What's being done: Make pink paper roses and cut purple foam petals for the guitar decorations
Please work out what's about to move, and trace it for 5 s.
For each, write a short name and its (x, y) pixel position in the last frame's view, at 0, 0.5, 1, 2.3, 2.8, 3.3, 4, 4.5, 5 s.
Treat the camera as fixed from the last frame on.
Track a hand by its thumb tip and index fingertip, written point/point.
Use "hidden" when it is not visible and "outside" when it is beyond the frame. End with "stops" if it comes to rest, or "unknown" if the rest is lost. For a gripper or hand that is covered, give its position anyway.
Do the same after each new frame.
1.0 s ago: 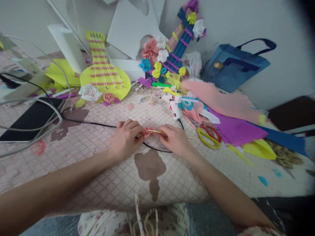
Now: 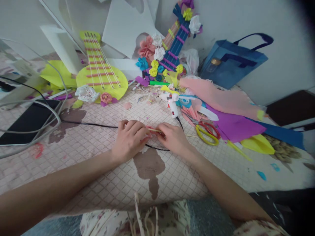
thin wooden stick: (161, 132) (160, 132) (160, 132) (165, 136) stops
left hand: (149, 135)/(148, 134) (147, 134)/(149, 134) (147, 136)/(152, 136) (146, 136)/(146, 136) (147, 136)/(145, 136) (149, 139)/(144, 139) stops
right hand: (158, 133)/(157, 134) (158, 132)/(157, 133) (157, 134)/(155, 132) (153, 138)/(153, 136) (151, 137)/(151, 138) (149, 139)/(151, 140) (148, 140)/(149, 140) stops

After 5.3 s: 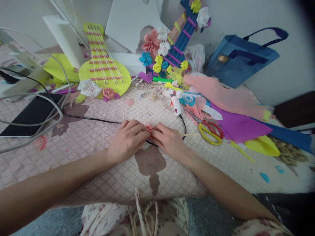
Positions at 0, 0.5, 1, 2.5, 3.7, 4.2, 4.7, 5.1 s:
thin wooden stick: (168, 135) (169, 136) (169, 135) (168, 137) (172, 137) (208, 120) (184, 115) (184, 115)
left hand: (149, 137)/(148, 138) (147, 136)/(147, 136) (147, 135)/(144, 136) (147, 135)/(144, 137) (146, 133)/(143, 135) (146, 132)/(144, 133) (144, 132)/(144, 132) (137, 130)/(141, 130)
right hand: (149, 138)/(149, 137) (149, 137)/(150, 137) (148, 137)/(150, 138) (150, 136)/(152, 139) (163, 136)/(161, 138) (199, 117)/(199, 119) (186, 110)/(186, 110) (173, 105)/(178, 109)

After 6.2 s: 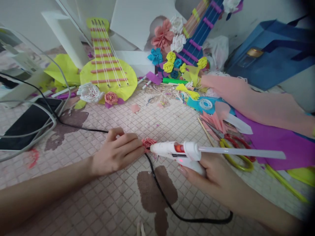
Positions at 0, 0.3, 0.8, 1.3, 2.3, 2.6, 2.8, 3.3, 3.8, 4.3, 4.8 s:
pink paper rose: (149, 144) (148, 144) (148, 143) (149, 143) (149, 144) (149, 145) (149, 143) (149, 141) (150, 139) (151, 140) (145, 133)
white hot glue gun with black cord: (183, 153) (180, 152) (181, 153) (182, 154) (190, 150) (192, 148) (195, 143) (196, 139) (198, 138) (202, 132) (197, 118)
left hand: (140, 150)/(146, 150) (140, 150)/(145, 150) (140, 150)/(145, 150) (140, 149)/(145, 150) (143, 149)/(146, 147) (143, 149)/(148, 148) (145, 148)/(148, 147) (149, 144)/(145, 145) (150, 143)/(150, 130) (148, 142)/(150, 130) (143, 136)/(145, 124)
right hand: (182, 166)/(190, 174) (180, 165)/(191, 175) (179, 166)/(175, 166) (179, 167)/(172, 163) (187, 165)/(186, 168) (187, 161)/(197, 172) (190, 157)/(200, 169) (191, 152)/(199, 168) (191, 151)/(202, 167) (197, 142)/(203, 156) (188, 123)/(189, 128)

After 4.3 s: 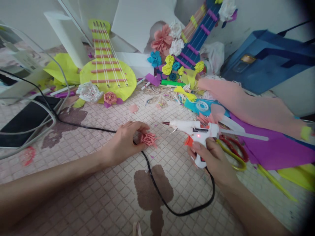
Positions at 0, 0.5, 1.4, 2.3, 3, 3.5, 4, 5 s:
pink paper rose: (148, 139) (143, 132) (140, 131) (142, 133) (151, 147) (151, 148) (149, 144) (139, 134)
white hot glue gun with black cord: (197, 132) (192, 118) (189, 118) stops
left hand: (146, 142)/(148, 130) (141, 135)/(143, 123) (139, 133)/(141, 126) (139, 137)/(142, 126) (149, 151)/(154, 137) (149, 150)/(154, 137) (147, 146)/(152, 133) (137, 138)/(141, 122)
right hand: (192, 141)/(198, 156) (184, 123)/(186, 129) (187, 127)/(187, 126) (190, 128)/(197, 132) (163, 146)/(157, 148) (164, 147)/(158, 150) (168, 150)/(170, 150) (177, 140)/(175, 137)

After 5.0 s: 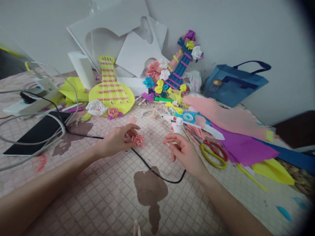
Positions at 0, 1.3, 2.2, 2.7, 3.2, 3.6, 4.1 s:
pink paper rose: (138, 140) (137, 139) (137, 145) (141, 145) stops
thin wooden stick: (190, 140) (190, 140) (201, 153) (173, 153) (171, 160) (169, 152) (172, 148)
left hand: (137, 143)/(140, 131) (136, 141)/(139, 128) (136, 147)/(142, 135) (140, 148)/(145, 137) (139, 150)/(146, 137) (140, 152)/(142, 134) (141, 149)/(145, 134)
right hand: (168, 142)/(166, 141) (196, 145)/(199, 150) (205, 156)/(207, 159) (175, 157)/(174, 159) (168, 162)/(168, 165) (171, 153)/(169, 155) (172, 148)/(168, 149)

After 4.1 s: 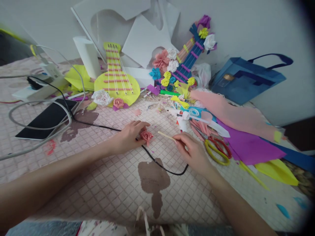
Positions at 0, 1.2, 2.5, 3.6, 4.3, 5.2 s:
pink paper rose: (147, 136) (153, 134) (154, 136) (154, 135) (155, 136) (155, 142)
thin wooden stick: (177, 141) (167, 139) (167, 139) (167, 139) (168, 138) (164, 142)
left hand: (146, 140)/(150, 127) (144, 135)/(143, 126) (152, 140)/(148, 141) (152, 140)/(148, 142) (150, 139)/(147, 144) (152, 142)/(152, 144)
right hand: (176, 142)/(172, 143) (162, 139)/(163, 143) (163, 140)/(162, 143) (163, 140)/(164, 145) (164, 140)/(164, 143) (159, 143)/(156, 143)

